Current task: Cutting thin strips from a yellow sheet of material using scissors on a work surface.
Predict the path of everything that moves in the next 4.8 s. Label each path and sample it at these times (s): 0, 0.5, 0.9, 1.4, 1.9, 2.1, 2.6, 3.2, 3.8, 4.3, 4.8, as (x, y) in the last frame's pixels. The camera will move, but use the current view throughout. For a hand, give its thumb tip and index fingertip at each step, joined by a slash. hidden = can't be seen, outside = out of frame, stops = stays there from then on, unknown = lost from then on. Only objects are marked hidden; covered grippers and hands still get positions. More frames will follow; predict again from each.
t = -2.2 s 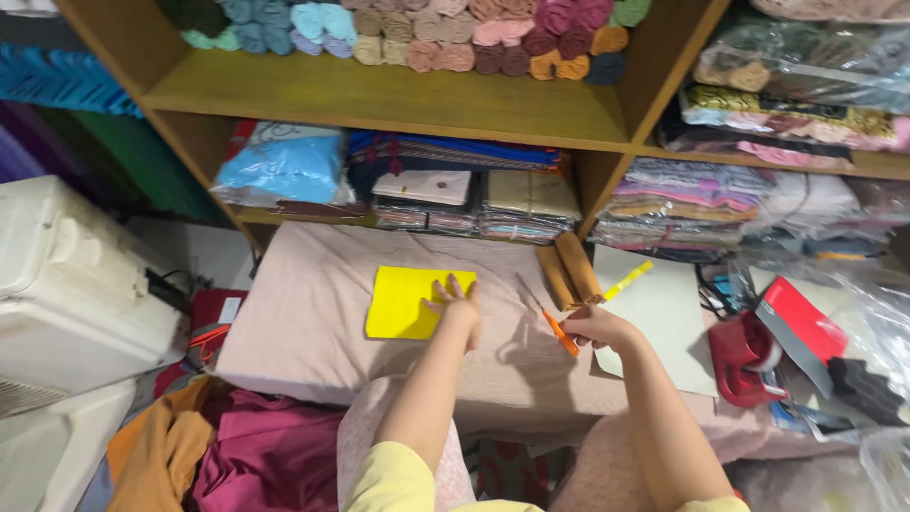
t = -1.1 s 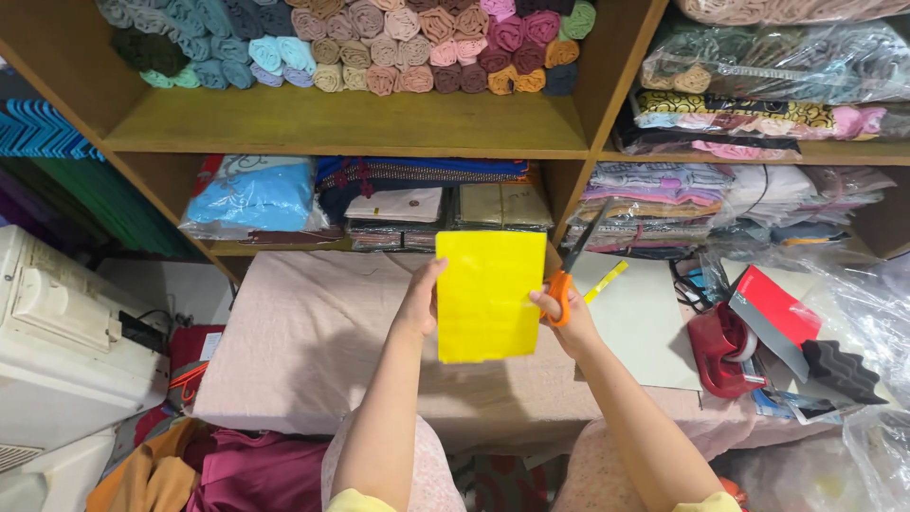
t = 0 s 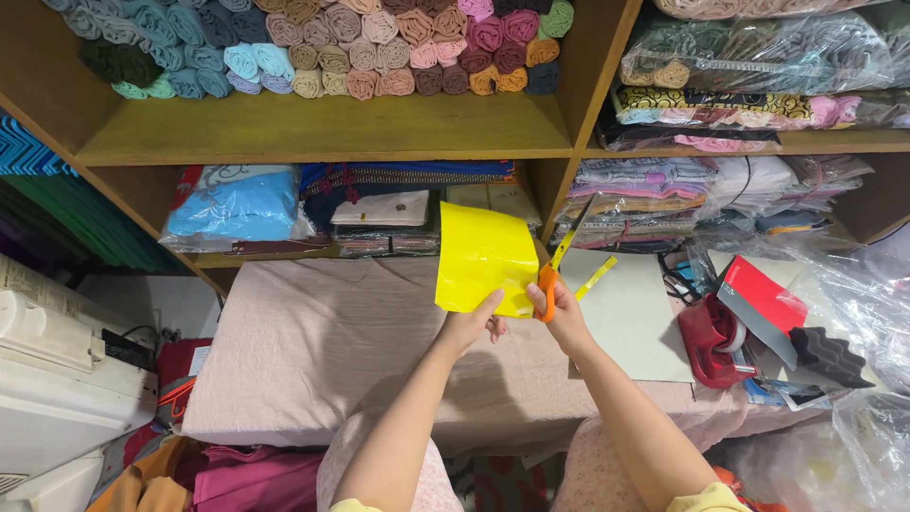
yellow sheet: (486, 260) (487, 259) (430, 238) (417, 238) (420, 239) (419, 240) (416, 239) (406, 245) (438, 243) stops
orange-handled scissors: (553, 269) (551, 270) (518, 301) (492, 322) stops
left hand: (504, 287)/(513, 305) (516, 303)/(512, 326) (488, 276)/(488, 285) (472, 279)/(448, 248) (477, 282)/(455, 254) (475, 284)/(452, 253) (476, 280)/(451, 249) (438, 258)/(459, 272) (476, 276)/(480, 300) (468, 269)/(473, 280) (467, 270)/(475, 270)
right hand: (526, 283)/(522, 287) (528, 287)/(526, 296) (498, 326)/(495, 320) (480, 350)/(490, 348) (479, 345)/(485, 348) (479, 344)/(484, 348) (477, 343)/(489, 354) (471, 343)/(488, 361) (484, 323)/(477, 350) (479, 332)/(486, 355) (472, 332)/(485, 358)

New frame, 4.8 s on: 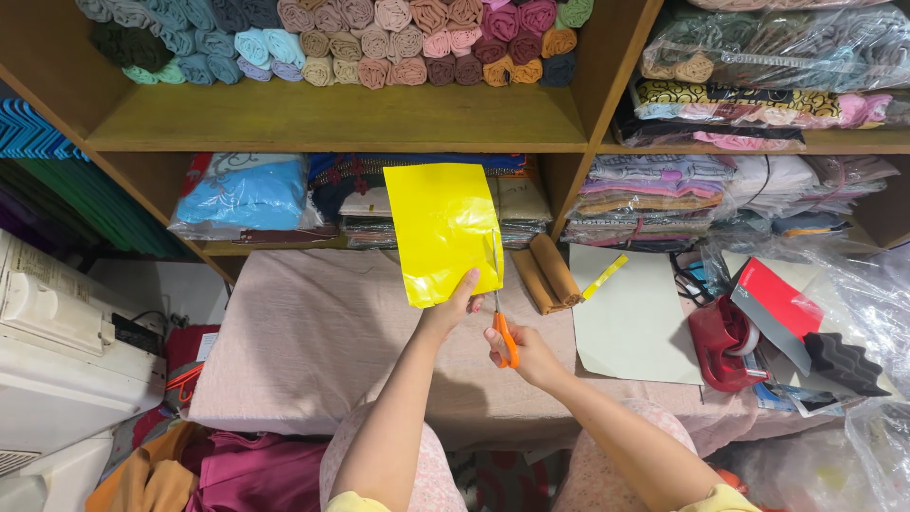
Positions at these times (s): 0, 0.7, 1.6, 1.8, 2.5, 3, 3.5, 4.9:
yellow sheet: (445, 233) (455, 235) (481, 237) (481, 238) (488, 229) (498, 238) (514, 246) (529, 259)
orange-handled scissors: (498, 313) (503, 309) (523, 304) (523, 305) (526, 298) (539, 299) (553, 300) (570, 281)
left hand: (478, 266)/(486, 267) (489, 272)/(494, 279) (514, 295)/(504, 269) (514, 296)/(503, 269) (499, 276)/(492, 257) (520, 283)/(520, 285) (531, 300)/(531, 306) (540, 309)/(538, 316)
right hand: (481, 329)/(493, 355) (481, 326)/(492, 351) (497, 313)/(500, 330) (498, 313)/(500, 332) (501, 302)/(506, 330) (509, 300)/(516, 318) (525, 297)/(521, 296) (546, 289)/(541, 291)

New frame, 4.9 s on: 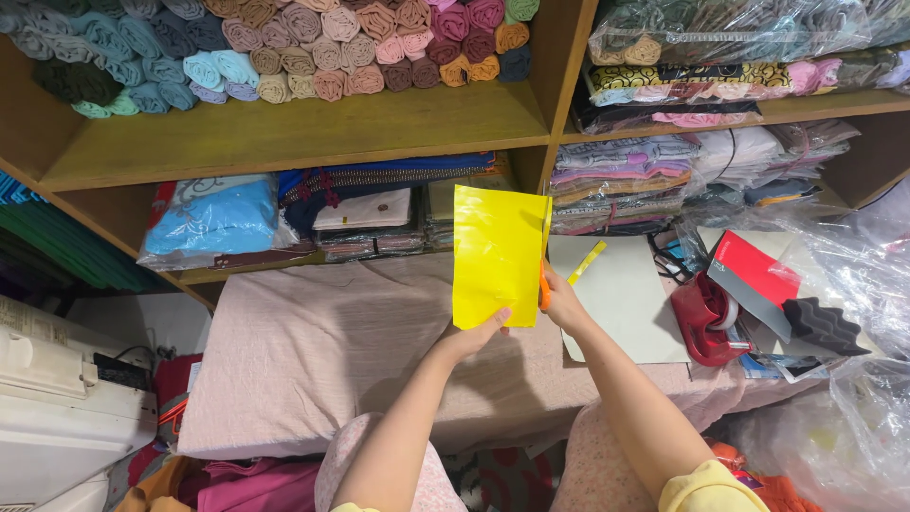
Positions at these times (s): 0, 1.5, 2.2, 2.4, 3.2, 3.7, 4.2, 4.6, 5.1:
yellow sheet: (499, 256) (381, 220) (404, 242) (404, 245) (403, 234) (448, 231) (446, 229) (451, 223) (431, 241)
orange-handled scissors: (543, 273) (481, 312) (479, 310) (478, 310) (479, 307) (503, 295) (503, 294) (506, 288) (497, 299)
thin yellow strip: (547, 230) (550, 278) stops
left hand: (514, 304)/(514, 311) (440, 264)/(416, 250) (453, 273)/(434, 251) (447, 270)/(430, 250) (411, 261)/(423, 256) (463, 279)/(468, 273) (463, 280)/(466, 264) (438, 276)/(441, 260) (411, 260)/(417, 257)
right hand: (520, 283)/(516, 286) (469, 336)/(471, 338) (466, 334)/(472, 338) (466, 335)/(474, 342) (464, 331)/(483, 351) (478, 305)/(483, 324) (479, 307)/(492, 330) (484, 300)/(494, 320) (478, 317)/(483, 324)

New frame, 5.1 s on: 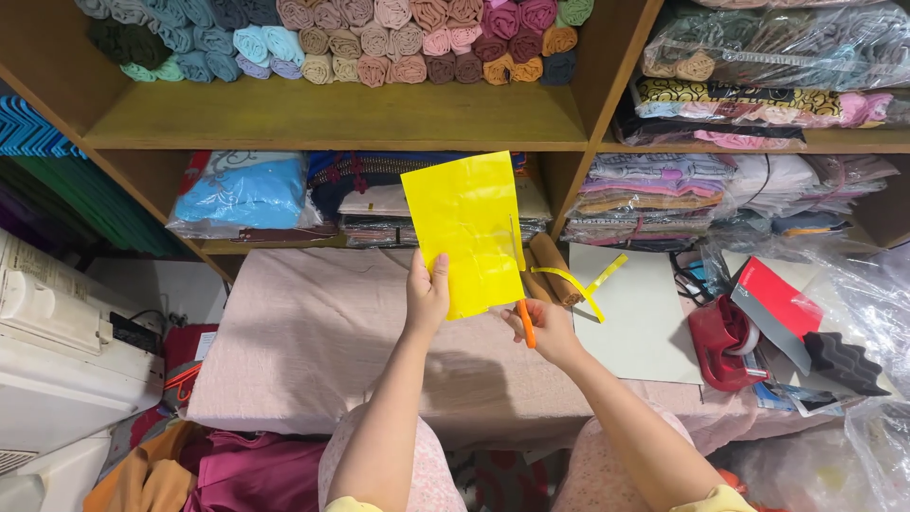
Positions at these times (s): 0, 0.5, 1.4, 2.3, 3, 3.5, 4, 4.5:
yellow sheet: (465, 235) (487, 243) (509, 260) (514, 269) (416, 216) (428, 220) (431, 220) (417, 215)
orange-handled scissors: (522, 299) (537, 298) (552, 287) (557, 275) (512, 304) (500, 312) stops
thin yellow strip: hidden hidden (554, 234) (564, 235) (539, 260) stops
left hand: (443, 250)/(448, 249) (461, 257)/(464, 259) (486, 267)/(487, 271) (493, 272)/(496, 275) (410, 243)/(409, 250) (419, 247)/(415, 250) (424, 249)/(419, 248) (410, 243)/(408, 240)
right hand: (502, 315)/(505, 323) (513, 309)/(512, 305) (519, 299)/(521, 292) (530, 286)/(528, 300) (495, 330)/(495, 326) (488, 334)/(495, 339) stops

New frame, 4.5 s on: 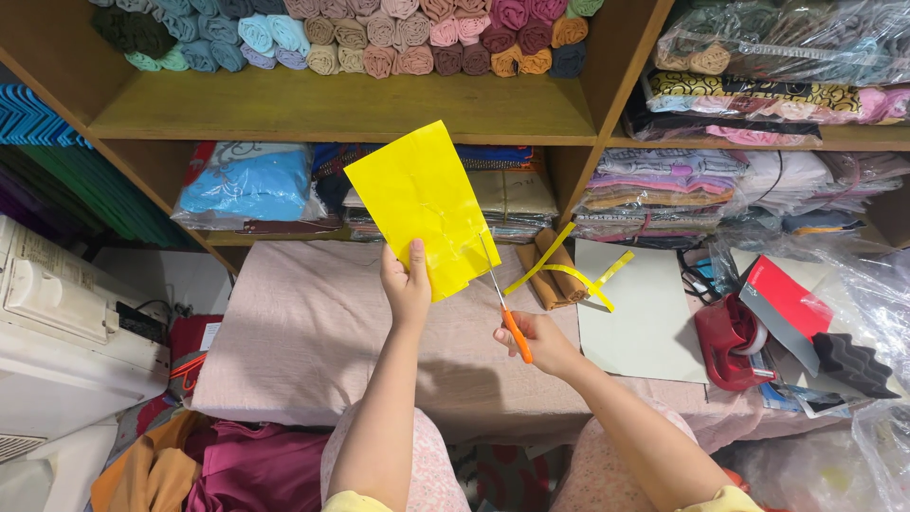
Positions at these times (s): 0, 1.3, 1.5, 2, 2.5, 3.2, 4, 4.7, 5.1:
yellow sheet: (422, 210) (443, 217) (448, 220) (475, 233) (482, 238) (496, 246) (511, 258) (524, 270) (493, 245)
orange-handled scissors: (505, 309) (510, 306) (511, 305) (525, 300) (527, 300) (538, 299) (551, 289) (562, 277) (547, 280)
thin yellow strip: hidden hidden hidden (523, 253) (528, 248) (540, 239) (556, 227) (571, 234) (548, 254)
left hand: (415, 239)/(414, 236) (435, 242)/(435, 243) (438, 239)/(440, 243) (463, 248)/(463, 255) (466, 251)/(466, 258) (483, 257)/(481, 261) (502, 266)/(498, 270) (514, 278)/(510, 280) (484, 260)/(479, 265)
right hand: (491, 333)/(501, 341) (493, 326)/(511, 346) (495, 325)/(508, 342) (504, 312)/(509, 325) (503, 312)/(509, 328) (513, 308)/(511, 313) (522, 300)/(518, 301) (534, 283)/(532, 302) (524, 290)/(526, 313)

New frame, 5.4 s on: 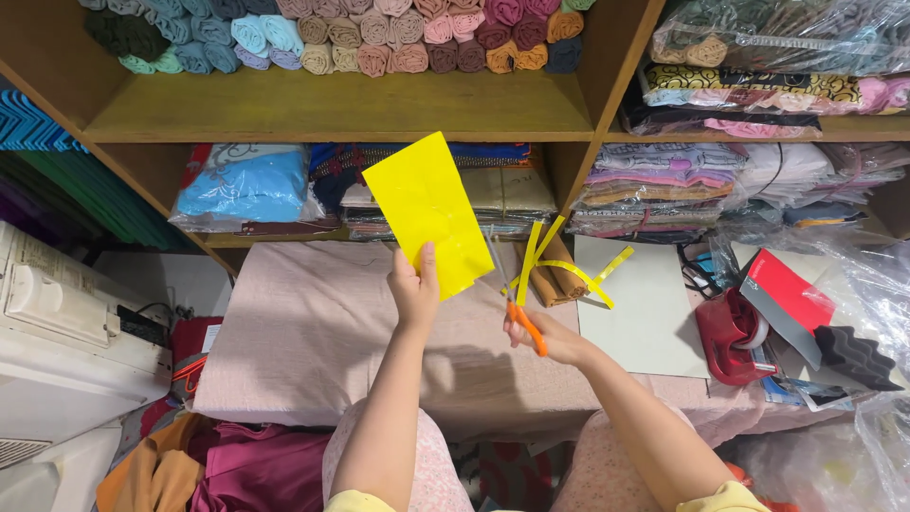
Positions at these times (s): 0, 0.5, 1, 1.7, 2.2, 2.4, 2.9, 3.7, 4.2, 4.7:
yellow sheet: (428, 215) (419, 214) (429, 216) (422, 215) (425, 216) (437, 218) (459, 225) (460, 227) (485, 241) (489, 244)
left hand: (430, 243)/(427, 252) (421, 240)/(416, 240) (430, 241)/(424, 240) (425, 240)/(421, 237) (426, 239)/(423, 236) (438, 240)/(438, 241) (454, 243)/(453, 247) (456, 243)/(456, 245) (476, 253)/(475, 255) (479, 254)/(478, 256)
right hand: (501, 323)/(504, 334) (490, 336)/(499, 340) (490, 335)/(498, 336) (488, 335)/(499, 342) (491, 332)/(506, 346) (493, 329)/(503, 343) (494, 323)/(499, 329) (492, 317)/(503, 334) (496, 311)/(499, 316) (502, 320)/(504, 320)

